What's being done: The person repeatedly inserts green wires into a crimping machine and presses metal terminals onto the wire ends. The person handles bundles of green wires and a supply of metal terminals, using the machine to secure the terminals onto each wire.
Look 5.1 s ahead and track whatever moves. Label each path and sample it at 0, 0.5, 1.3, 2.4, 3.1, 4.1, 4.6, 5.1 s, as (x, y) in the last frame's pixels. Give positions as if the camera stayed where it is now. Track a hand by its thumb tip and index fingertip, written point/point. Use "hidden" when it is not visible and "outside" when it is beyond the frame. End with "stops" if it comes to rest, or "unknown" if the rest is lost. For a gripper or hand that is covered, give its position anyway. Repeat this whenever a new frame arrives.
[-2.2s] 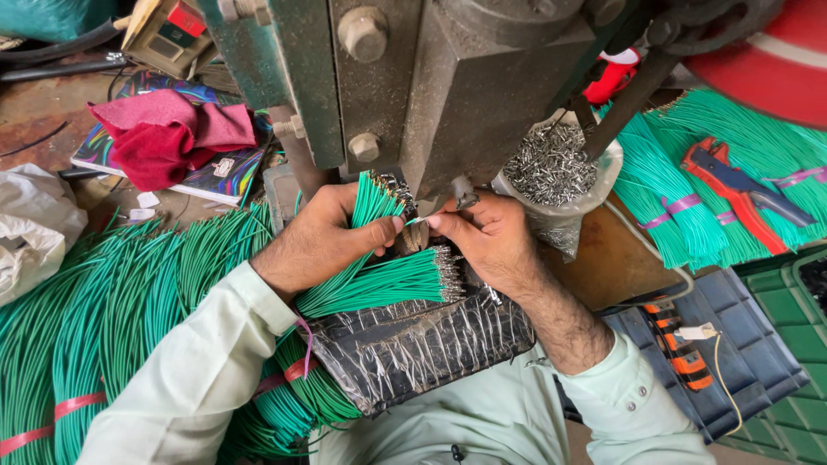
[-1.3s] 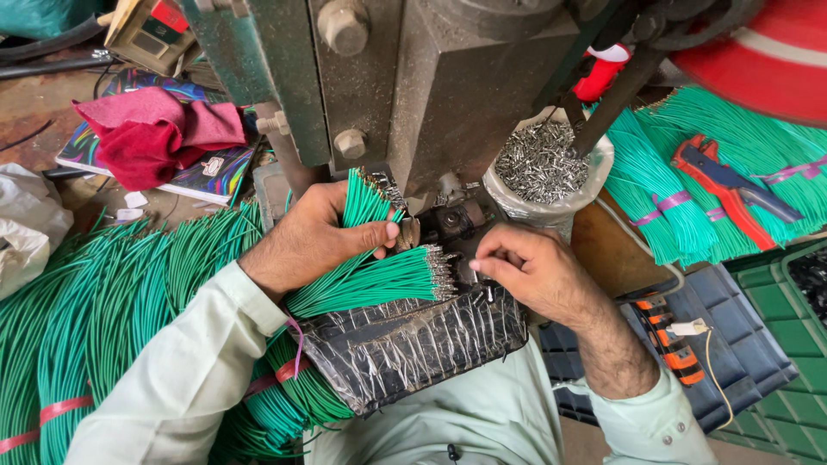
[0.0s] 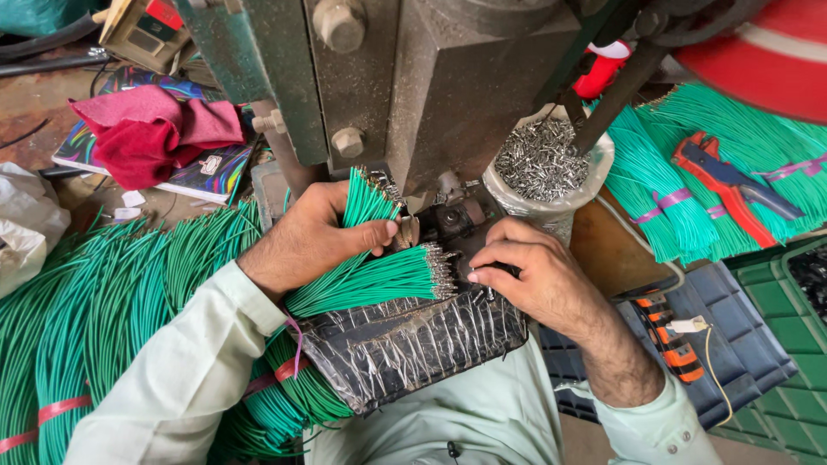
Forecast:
right hand: (474, 275)/(477, 263) (437, 218)/(432, 212) (475, 256)/(469, 246) (428, 218)/(426, 214) (484, 229)/(464, 227) (444, 239)/(434, 232) (478, 233)/(468, 231) (427, 212)/(424, 211)

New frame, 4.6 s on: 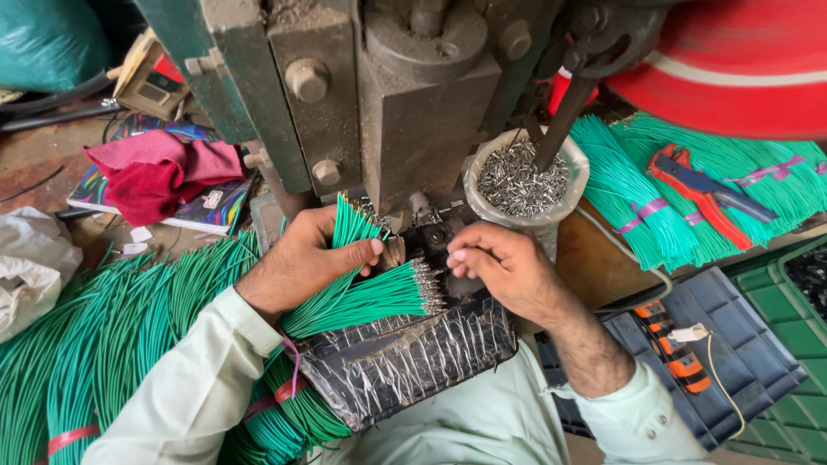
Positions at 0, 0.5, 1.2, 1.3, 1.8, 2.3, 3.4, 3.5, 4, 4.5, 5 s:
pinch of metal terminals: hidden hidden hidden hidden hidden (544, 186) (473, 278) (464, 290) stops
right hand: (460, 253)/(451, 251) (411, 235)/(409, 235) (615, 323)/(566, 292) outside/(794, 358) (544, 192)/(547, 171) (537, 179)/(530, 170) (489, 263)/(481, 248) (492, 271)/(487, 261) (418, 237)/(412, 231) (415, 243)/(412, 237) (467, 280)/(464, 275)

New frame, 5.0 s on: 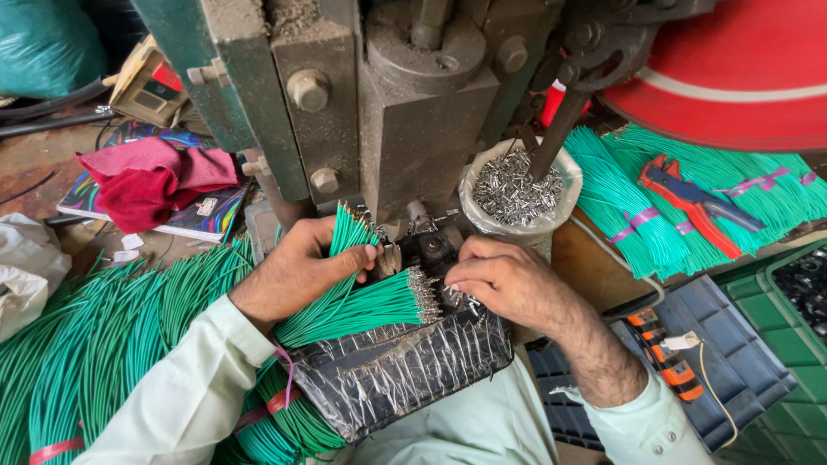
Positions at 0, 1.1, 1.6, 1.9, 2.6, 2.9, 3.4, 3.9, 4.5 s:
right hand: (460, 286)/(456, 281) (407, 246)/(403, 242) (406, 249)/(404, 243) (407, 246)/(404, 240) (469, 286)/(468, 278) (446, 245)/(436, 237) (405, 247)/(404, 244) (455, 281)/(449, 269) (411, 243)/(406, 236)

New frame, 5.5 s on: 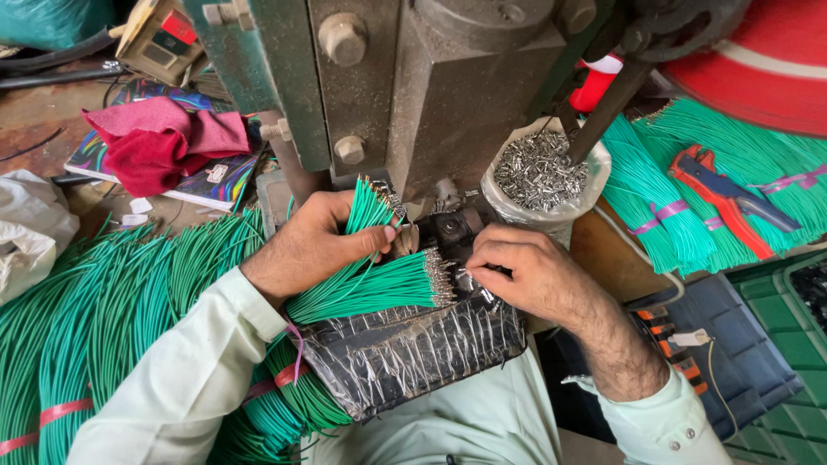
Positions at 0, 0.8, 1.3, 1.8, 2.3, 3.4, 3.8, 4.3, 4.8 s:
left hand: (390, 237)/(390, 244) (387, 235)/(390, 237) (386, 231)/(383, 242) (392, 242)/(391, 239) (389, 233)/(388, 241) (390, 237)/(387, 242) (386, 235)/(388, 241) (392, 257)/(389, 243) (392, 239)/(387, 246)
right hand: (473, 271)/(472, 263) (424, 223)/(420, 220) (430, 232)/(421, 222) (474, 245)/(469, 239) (425, 226)/(420, 221) (461, 226)/(452, 221) (425, 226)/(421, 223) (466, 269)/(456, 261) (465, 227)/(456, 221)

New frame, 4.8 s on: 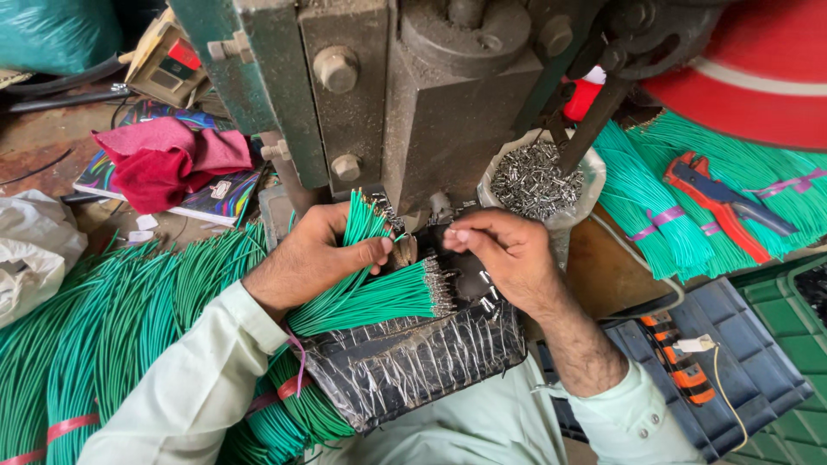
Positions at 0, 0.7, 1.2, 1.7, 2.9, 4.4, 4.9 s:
right hand: (462, 235)/(453, 229) (425, 237)/(422, 230) (494, 280)/(493, 270) (446, 230)/(439, 224) (474, 266)/(471, 263) (490, 299)/(481, 283) (459, 235)/(450, 226)

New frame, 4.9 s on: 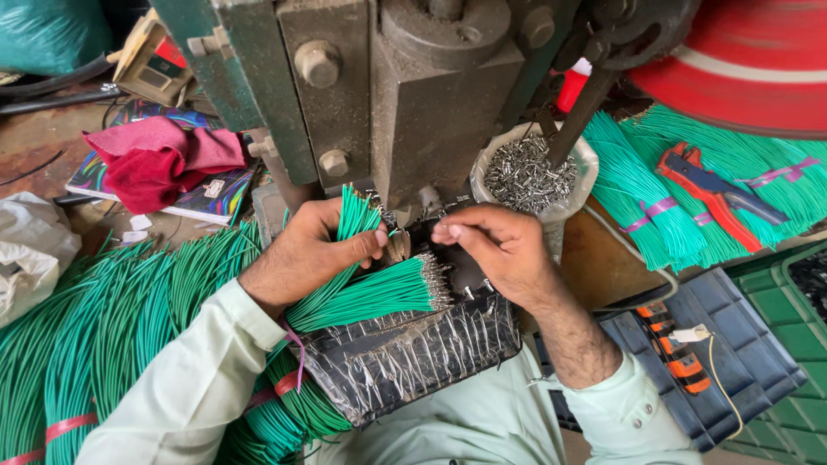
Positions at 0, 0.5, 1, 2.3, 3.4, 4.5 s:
right hand: (454, 232)/(445, 223) (417, 231)/(414, 226) (418, 232)/(415, 226) (417, 232)/(416, 231) (441, 236)/(432, 227) (442, 256)/(429, 251)

